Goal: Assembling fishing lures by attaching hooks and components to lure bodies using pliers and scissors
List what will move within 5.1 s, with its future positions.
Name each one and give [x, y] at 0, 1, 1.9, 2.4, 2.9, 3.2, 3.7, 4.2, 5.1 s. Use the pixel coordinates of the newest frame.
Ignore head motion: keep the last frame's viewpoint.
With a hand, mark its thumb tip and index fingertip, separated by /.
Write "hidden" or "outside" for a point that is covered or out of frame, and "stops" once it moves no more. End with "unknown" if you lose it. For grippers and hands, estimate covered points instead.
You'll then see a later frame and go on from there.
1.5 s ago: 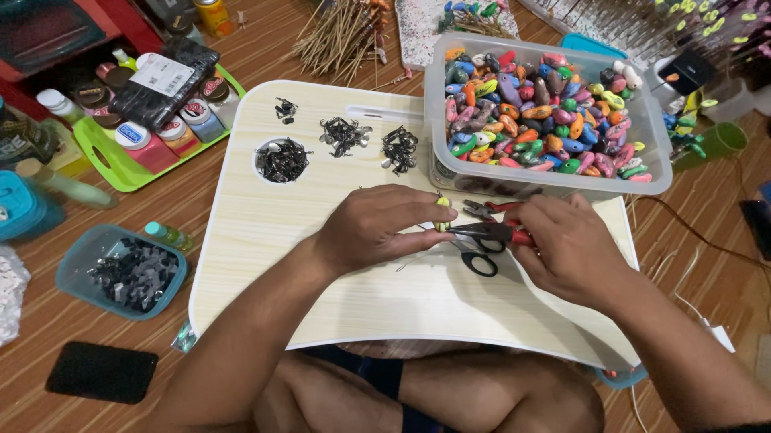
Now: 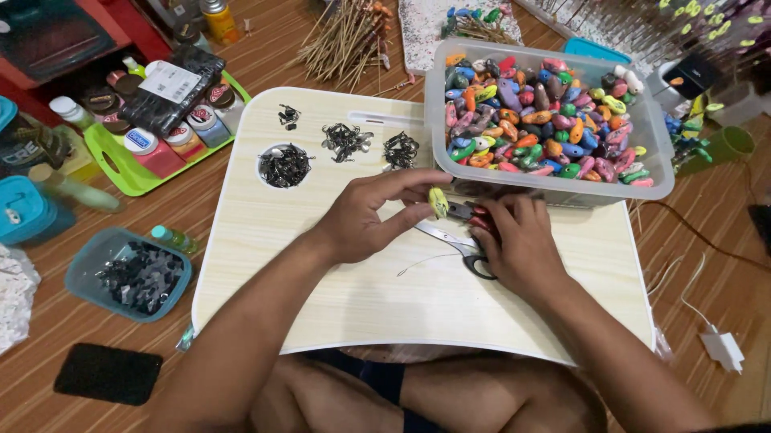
yellow lure body: [438, 202] [444, 217] [355, 217] [360, 209] [360, 203] stops
red-handled needle-nose pliers: [472, 216] hidden [529, 239] stops
thin wire: [422, 261] [422, 261] [422, 261] [411, 272] [414, 247] [416, 230] [419, 200] [415, 203] [419, 199]
left hand: [429, 211]/[445, 175] [440, 226]/[451, 205] [352, 208]/[369, 208] [355, 204]/[365, 202] [285, 132]/[286, 126] [267, 128]/[265, 132] [267, 158]/[252, 161] [270, 170]/[262, 172] [285, 156]/[269, 164]
right hand: [474, 231]/[481, 201] [457, 234]/[465, 212] [467, 228]/[469, 221] [423, 276]/[420, 265] [408, 273]/[411, 265] [425, 210]/[418, 206] [432, 195]/[427, 190] stops

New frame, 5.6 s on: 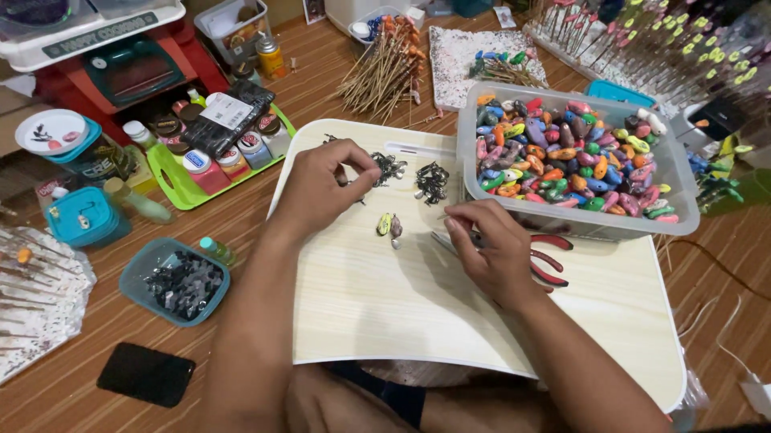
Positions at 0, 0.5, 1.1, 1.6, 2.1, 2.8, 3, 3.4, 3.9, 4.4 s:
red-handled needle-nose pliers: [545, 266] [545, 266] [545, 266] [545, 266] [545, 266] [545, 266] [545, 266] [545, 266] [545, 266] [501, 246]
thin wire: [442, 216] [455, 207] [446, 196] [443, 193] [442, 206] [448, 210] [447, 213] [444, 225] [446, 218] hidden
small swivel with spinner blade: [363, 196] [453, 209] [434, 202] [432, 210] [438, 214] [447, 214] [448, 221] [443, 231] hidden hidden
left hand: [374, 179]/[373, 172] [449, 213]/[458, 207] [434, 200]/[434, 185] [434, 198]/[434, 180] [437, 202]/[443, 192] [443, 222]/[441, 206] [439, 210]/[437, 213] [440, 223]/[434, 224] [451, 231]/[447, 222] [455, 236]/[452, 230]
right hand: [450, 218]/[445, 208] [456, 212]/[459, 203] [465, 213]/[453, 200] [505, 230]/[492, 231] [496, 243]/[478, 238] [455, 216]/[453, 206] [455, 216]/[454, 210] [449, 228]/[446, 222] [450, 222]/[451, 213] [517, 245]/[522, 239]

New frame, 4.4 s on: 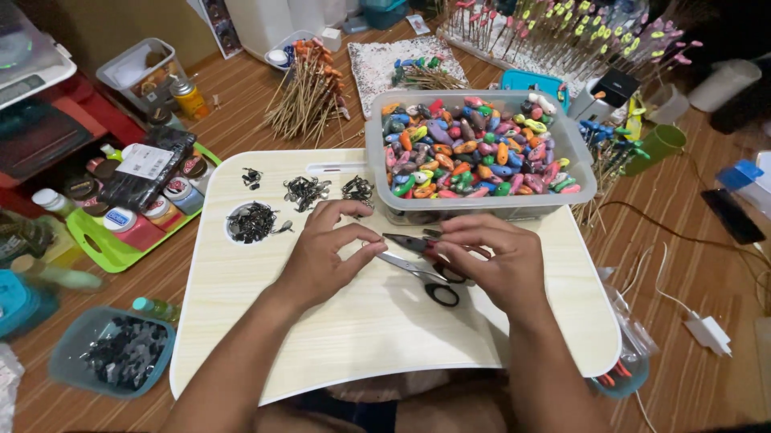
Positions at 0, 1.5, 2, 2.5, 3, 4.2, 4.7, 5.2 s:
red-handled needle-nose pliers: [428, 248] [459, 259] stops
thin wire: hidden [568, 225] [588, 210] [591, 209] [602, 210] [610, 213] [623, 213] [619, 212]
small swivel with spinner blade: hidden [548, 266] [587, 263] [591, 266] [594, 269] [597, 269] [601, 268] [604, 268]
left hand: [382, 246]/[379, 241] [477, 199]/[488, 181] [469, 170]/[473, 172] [471, 185]/[476, 164] [506, 194]/[509, 180] [506, 192]/[510, 173] [542, 186]/[562, 173] [530, 176]/[536, 163]
right hand: [441, 245]/[442, 238] [585, 224]/[578, 210] [592, 219]/[594, 209] [596, 217]/[595, 209] [603, 218]/[603, 208] [612, 215]/[611, 207] [624, 218]/[623, 209] [623, 217]/[620, 208]

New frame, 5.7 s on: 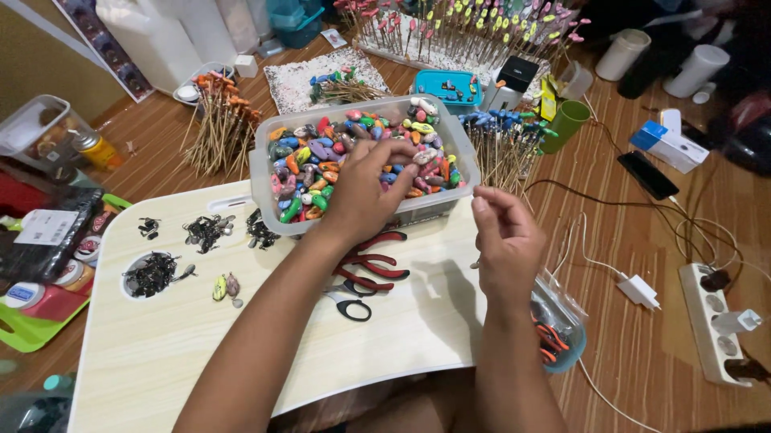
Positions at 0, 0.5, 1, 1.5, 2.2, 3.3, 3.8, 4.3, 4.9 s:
thin wire: [476, 195] [472, 200] [469, 206] [452, 209] [437, 203] [474, 163] hidden hidden hidden
small swivel with spinner blade: [476, 265] [474, 262] [472, 260] [461, 260] [447, 261] [477, 241] hidden hidden hidden
pink lure body: hidden [451, 212] [469, 203] [441, 212] [238, 240] [208, 284] stops
whitish patterned lure body: [424, 156] [439, 203] hidden hidden hidden hidden hidden hidden hidden
left hand: [413, 173]/[415, 157] [427, 212]/[429, 201] [352, 177]/[350, 161] [419, 223]/[418, 195] [243, 250]/[243, 242] [335, 211]/[340, 195] [362, 198]/[364, 181] [362, 200]/[363, 184] [361, 202]/[363, 188]
right hand: [479, 204]/[479, 191] [437, 218]/[446, 206] [474, 200]/[477, 197] [448, 211]/[451, 211] [450, 210]/[442, 205] [474, 172]/[477, 159] [449, 163]/[455, 145] [447, 165]/[450, 152] [445, 164]/[449, 158]

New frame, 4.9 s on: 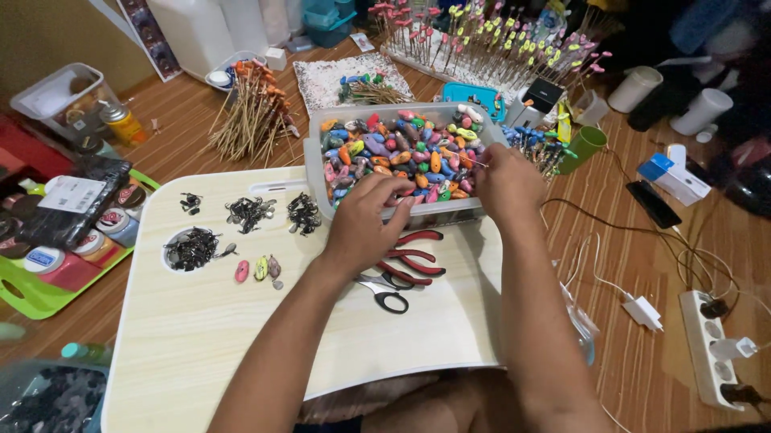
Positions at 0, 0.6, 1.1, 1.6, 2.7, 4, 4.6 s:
thin wire: hidden hidden hidden hidden [314, 242] hidden [301, 258]
small swivel with spinner blade: hidden [481, 241] hidden hidden [324, 264] hidden [332, 261]
lavender lure body: hidden [458, 184] [354, 213] [314, 208] hidden hidden hidden
black lure body: hidden hidden [464, 172] [471, 173] [336, 262] [296, 234] [276, 232]
left hand: [411, 201]/[415, 188] [424, 207]/[423, 186] [347, 217]/[348, 203] [319, 213]/[322, 194] [227, 263]/[232, 253] [294, 252]/[300, 218] [285, 242]/[285, 220]
right hand: [480, 171]/[484, 166] [470, 192]/[469, 172] [459, 185]/[461, 166] [480, 170]/[477, 155] [329, 247]/[331, 233] [343, 236]/[333, 226] [400, 299]/[405, 283]

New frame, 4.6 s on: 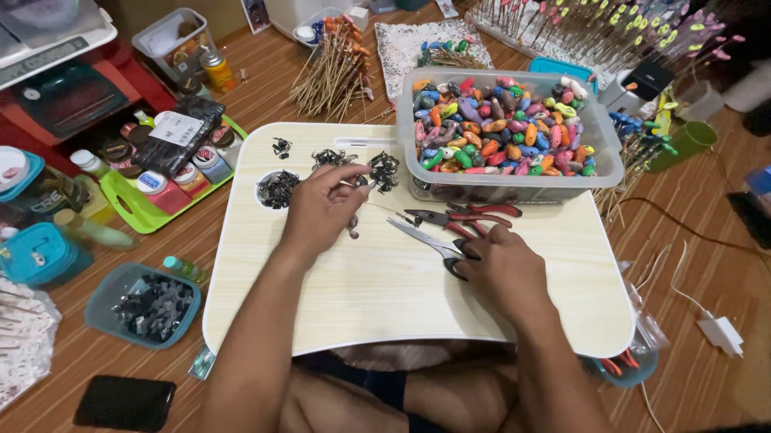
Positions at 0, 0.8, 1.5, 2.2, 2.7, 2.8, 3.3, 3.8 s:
black-handled scissors: [441, 245] [484, 212] [431, 226] stops
black lure body: [359, 183] [406, 157] [399, 167] [398, 172] stops
left hand: [366, 194]/[368, 173] [394, 150]/[404, 132] [386, 169]/[400, 145] [389, 177]/[403, 154] [390, 178]/[402, 156] stops
right hand: [463, 269]/[468, 256] [483, 245]/[484, 234] [443, 280]/[432, 277] [439, 284]/[431, 279] [437, 282]/[435, 284] [435, 284]/[433, 283] [437, 284]/[434, 283] [445, 288]/[440, 287]

